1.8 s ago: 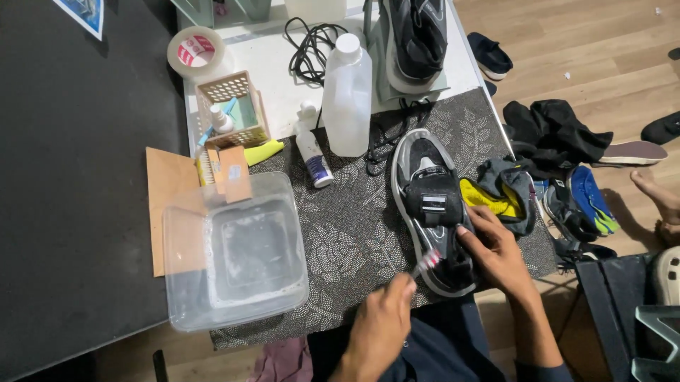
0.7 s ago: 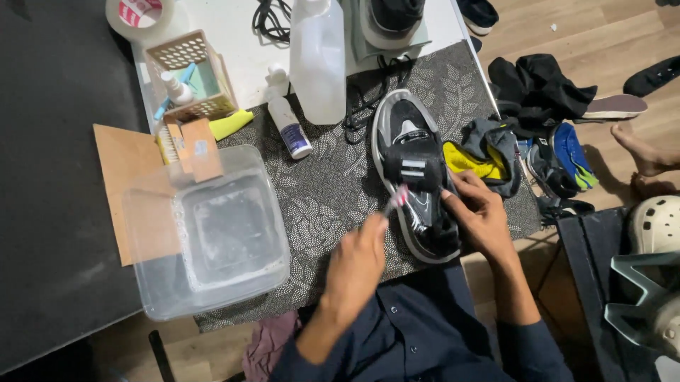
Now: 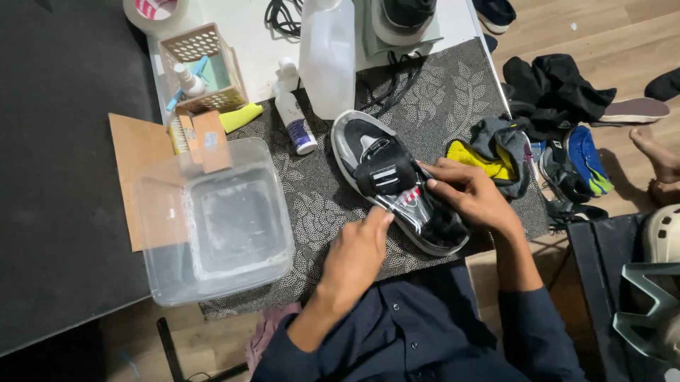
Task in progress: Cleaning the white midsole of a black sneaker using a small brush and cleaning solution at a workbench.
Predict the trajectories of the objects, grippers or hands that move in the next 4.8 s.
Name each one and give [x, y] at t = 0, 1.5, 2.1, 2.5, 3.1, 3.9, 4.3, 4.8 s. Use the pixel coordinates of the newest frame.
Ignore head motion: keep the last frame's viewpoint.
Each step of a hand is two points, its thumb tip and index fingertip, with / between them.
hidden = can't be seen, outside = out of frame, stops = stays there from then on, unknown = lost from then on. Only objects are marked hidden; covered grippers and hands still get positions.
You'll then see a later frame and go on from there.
pink and white toothbrush: [391, 211] [358, 202] hidden hidden [347, 195] [344, 195] [342, 198] [376, 206]
left hand: [387, 220]/[386, 220] [354, 202]/[354, 212] [354, 200]/[356, 210] [347, 202]/[354, 207] [347, 198]/[348, 207] [342, 199]/[346, 199] [338, 214]/[338, 191] [364, 239]/[366, 211]

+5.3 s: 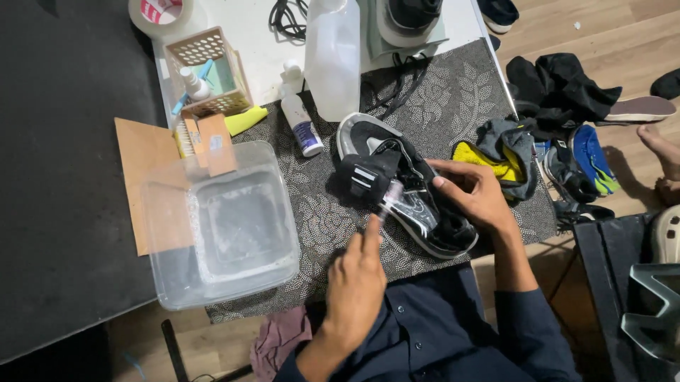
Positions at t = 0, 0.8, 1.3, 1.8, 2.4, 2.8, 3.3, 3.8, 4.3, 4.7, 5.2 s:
pink and white toothbrush: [384, 211] [352, 199] [390, 213] [378, 207] [345, 197] [392, 218] [348, 196] [386, 216] [350, 196] [383, 216] [380, 208]
left hand: [375, 249]/[371, 218] [347, 218]/[346, 195] [382, 245]/[379, 222] [370, 235]/[369, 212] [350, 216]/[340, 196] [388, 252]/[382, 227] [352, 215]/[338, 193] [380, 247]/[376, 224] [354, 216]/[343, 195] [376, 245]/[375, 221] [377, 238]/[377, 221]

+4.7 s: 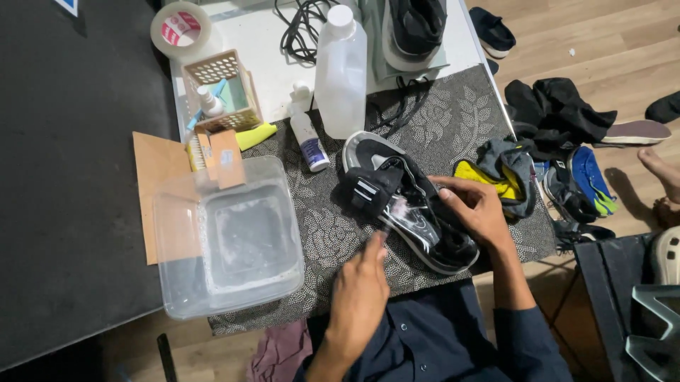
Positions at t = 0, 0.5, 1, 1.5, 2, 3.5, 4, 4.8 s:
pink and white toothbrush: [386, 229] [383, 222] [365, 215] [396, 223] [369, 211] [383, 215] [429, 240] [352, 203]
left hand: [379, 258]/[378, 234] [380, 251]/[380, 234] [357, 241]/[365, 223] [388, 249]/[387, 228] [369, 228]/[362, 212] [382, 236]/[377, 223] [418, 265]/[416, 247] [349, 218]/[347, 206]

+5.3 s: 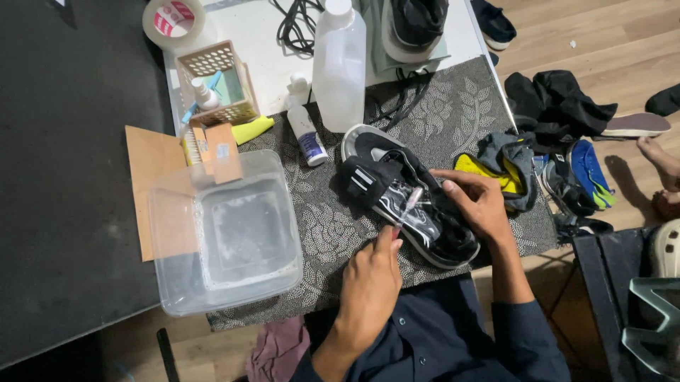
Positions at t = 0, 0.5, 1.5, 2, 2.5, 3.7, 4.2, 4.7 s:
pink and white toothbrush: [403, 218] [361, 210] [374, 213] [349, 203] [373, 213] [353, 201] [352, 201] [373, 212]
left hand: [396, 245]/[392, 231] [360, 225]/[362, 216] [374, 230]/[373, 223] [350, 221]/[344, 205] [367, 238]/[364, 225] [355, 237]/[347, 201] [351, 220]/[342, 200] [352, 247]/[358, 215]

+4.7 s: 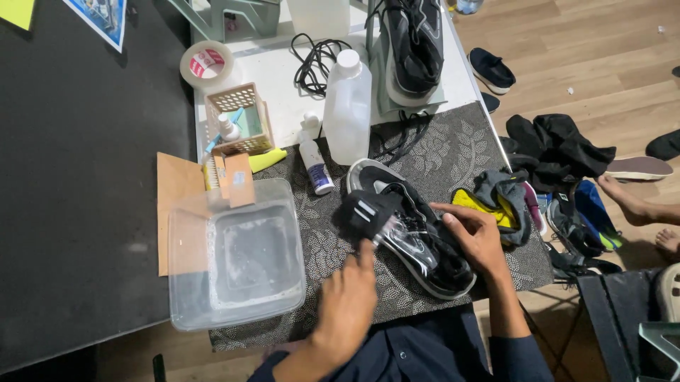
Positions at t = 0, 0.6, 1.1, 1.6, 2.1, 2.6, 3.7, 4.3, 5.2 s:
pink and white toothbrush: [377, 240] [360, 229] [384, 246] [374, 241] [388, 253] [386, 252] [373, 238] [354, 231] [369, 234]
left hand: [356, 272]/[363, 242] [354, 254]/[348, 231] [374, 271]/[372, 250] [367, 263]/[363, 245] [377, 276]/[375, 254] [361, 288]/[372, 253] [367, 267]/[360, 244] [353, 258]/[349, 234] [357, 264]/[361, 242]

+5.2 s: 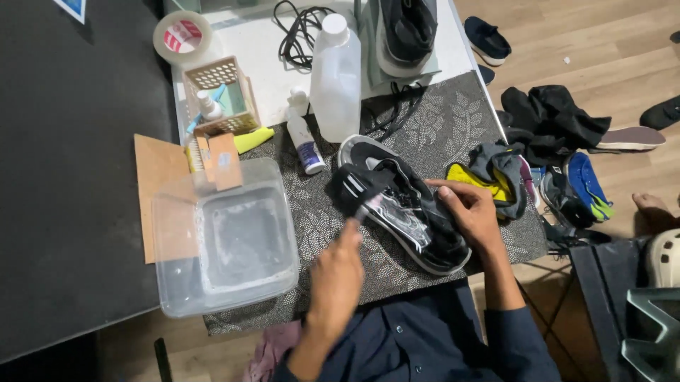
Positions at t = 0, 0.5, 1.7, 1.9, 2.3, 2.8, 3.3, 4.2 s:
pink and white toothbrush: [361, 214] [388, 229] [378, 228] [353, 211] [357, 208] [357, 210] [390, 232] [408, 258]
left hand: [350, 244]/[354, 222] [387, 259]/[377, 240] [366, 254]/[376, 244] [354, 223]/[343, 209] [349, 231]/[353, 213] [357, 230]/[347, 214] [371, 274]/[375, 237] [389, 308]/[394, 261]

